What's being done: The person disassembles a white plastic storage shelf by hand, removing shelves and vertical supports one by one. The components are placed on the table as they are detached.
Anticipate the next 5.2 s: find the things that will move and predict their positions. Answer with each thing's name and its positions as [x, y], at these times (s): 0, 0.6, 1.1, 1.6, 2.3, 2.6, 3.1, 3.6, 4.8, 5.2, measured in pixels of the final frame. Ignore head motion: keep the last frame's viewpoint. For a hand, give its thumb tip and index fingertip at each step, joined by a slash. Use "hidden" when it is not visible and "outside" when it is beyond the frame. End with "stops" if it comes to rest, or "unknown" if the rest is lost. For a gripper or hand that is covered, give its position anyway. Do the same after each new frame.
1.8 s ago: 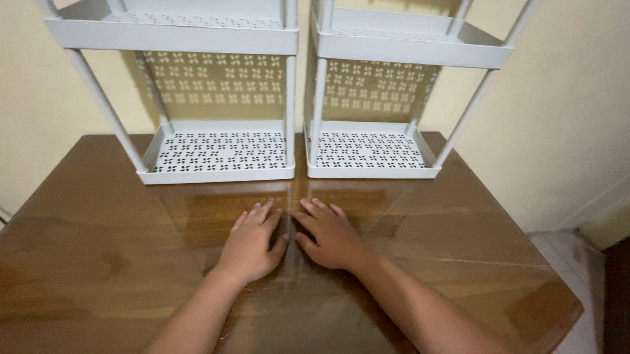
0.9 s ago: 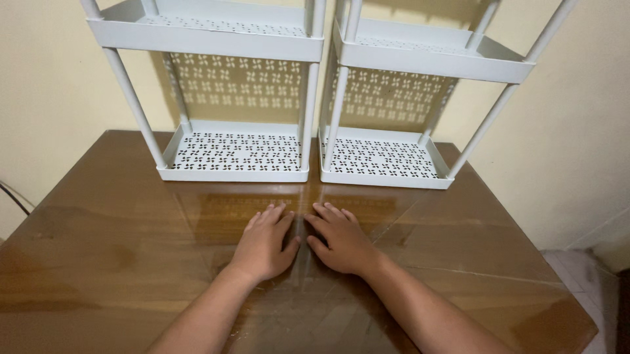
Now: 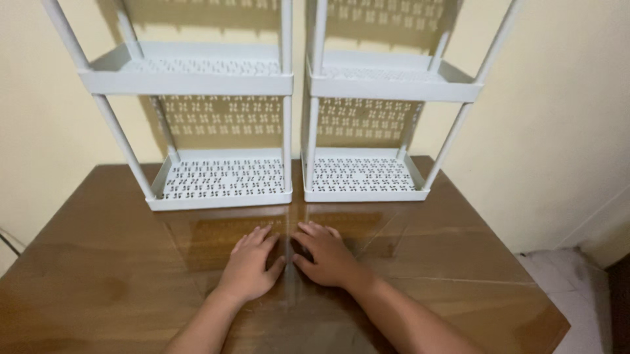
white four-tier plastic shelf rack: [384, 61] [384, 61] [384, 61] [384, 61] outside outside outside [531, 7] hidden hidden
left hand: [282, 260]/[276, 233] [286, 209]/[285, 198] [336, 126]/[330, 73] [334, 11]/outside outside outside outside outside unknown
right hand: [296, 260]/[294, 232] [328, 199]/[331, 168] [398, 126]/[412, 83] [470, 30]/outside outside outside outside outside unknown

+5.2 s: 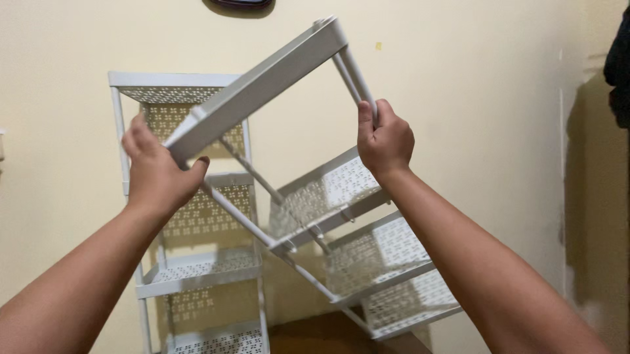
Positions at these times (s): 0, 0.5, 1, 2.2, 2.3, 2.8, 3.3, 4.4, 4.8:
white four-tier plastic shelf rack: [345, 216] [345, 274] [315, 338] outside outside outside outside outside outside
left hand: [201, 164]/[142, 118] [187, 257]/[192, 234] outside outside outside outside outside stops
right hand: [362, 103]/[370, 125] [321, 149]/[334, 165] [226, 256]/[244, 263] outside outside outside outside outside outside

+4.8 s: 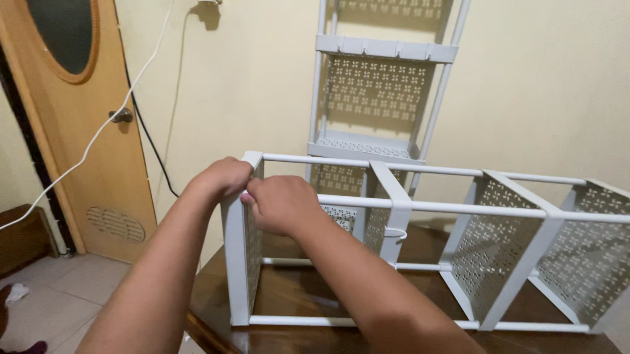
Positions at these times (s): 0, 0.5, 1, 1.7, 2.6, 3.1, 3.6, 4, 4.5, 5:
right hand: [245, 198]/[257, 197] [239, 189]/[250, 197] [244, 199]/[260, 193] [242, 185]/[267, 203] [247, 191]/[269, 202] [250, 201]/[262, 194] [252, 196]/[263, 199] [247, 194]/[264, 202] [251, 200]/[261, 196] [247, 196]/[257, 197]

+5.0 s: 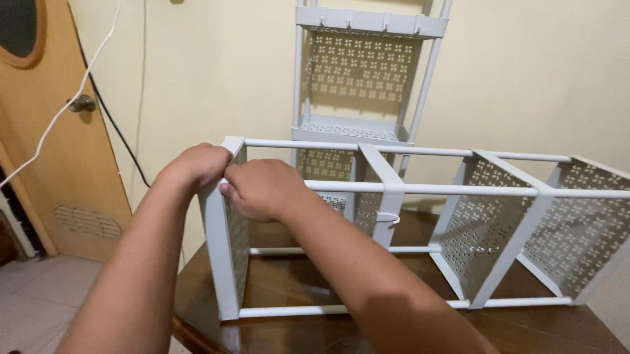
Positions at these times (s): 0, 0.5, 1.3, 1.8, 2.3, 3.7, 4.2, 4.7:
left hand: [222, 163]/[225, 171] [220, 163]/[220, 172] [223, 160]/[223, 168] [221, 160]/[221, 169] [221, 163]/[223, 169] [235, 284]/[224, 280] [240, 285]/[215, 274] [241, 287]/[203, 270]
right hand: [225, 187]/[237, 187] [222, 186]/[243, 189] [222, 186]/[235, 183] [212, 181]/[223, 189] [218, 183]/[244, 193] [283, 317]/[285, 301] [289, 308]/[291, 299] [291, 308]/[292, 297]

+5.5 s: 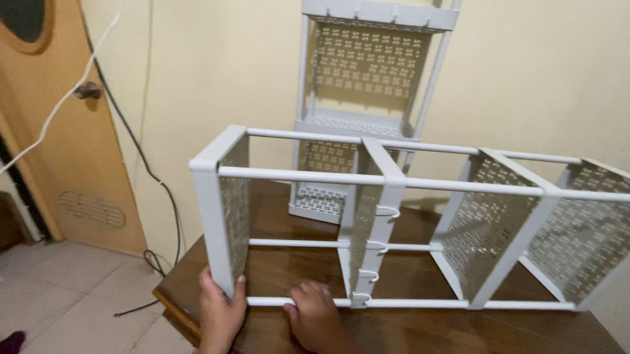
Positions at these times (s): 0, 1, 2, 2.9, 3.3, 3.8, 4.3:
left hand: [241, 277]/[212, 264] [240, 269]/[223, 271] [237, 272]/[230, 281] [232, 275]/[229, 283] [232, 274]/[230, 281] stops
right hand: [286, 305]/[291, 300] [266, 311]/[275, 306] [248, 308]/[254, 311] [255, 311]/[253, 316] [249, 311]/[252, 314] [249, 308]/[253, 308] [244, 309]/[253, 305]

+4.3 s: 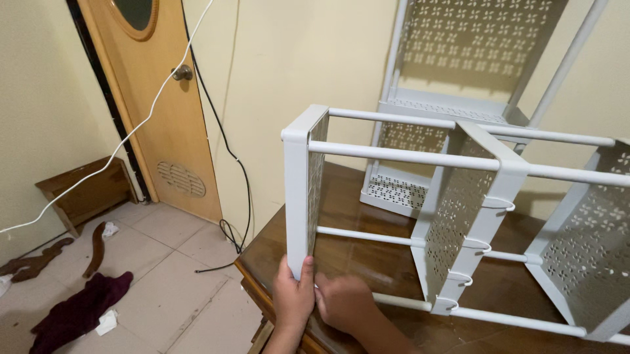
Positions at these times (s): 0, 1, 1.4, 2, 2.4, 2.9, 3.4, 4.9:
left hand: [310, 256]/[307, 262] [307, 257]/[298, 263] [306, 259]/[298, 265] [322, 278]/[303, 265] [355, 302]/[343, 289] [352, 299]/[334, 298] [354, 293]/[335, 291] [355, 293]/[334, 289]
right hand: [315, 292]/[323, 290] [381, 313]/[383, 295] [382, 309]/[382, 300] [384, 304]/[382, 298] [382, 303]/[384, 301] [442, 319]/[458, 298] [433, 310]/[445, 311] [434, 309]/[450, 314]

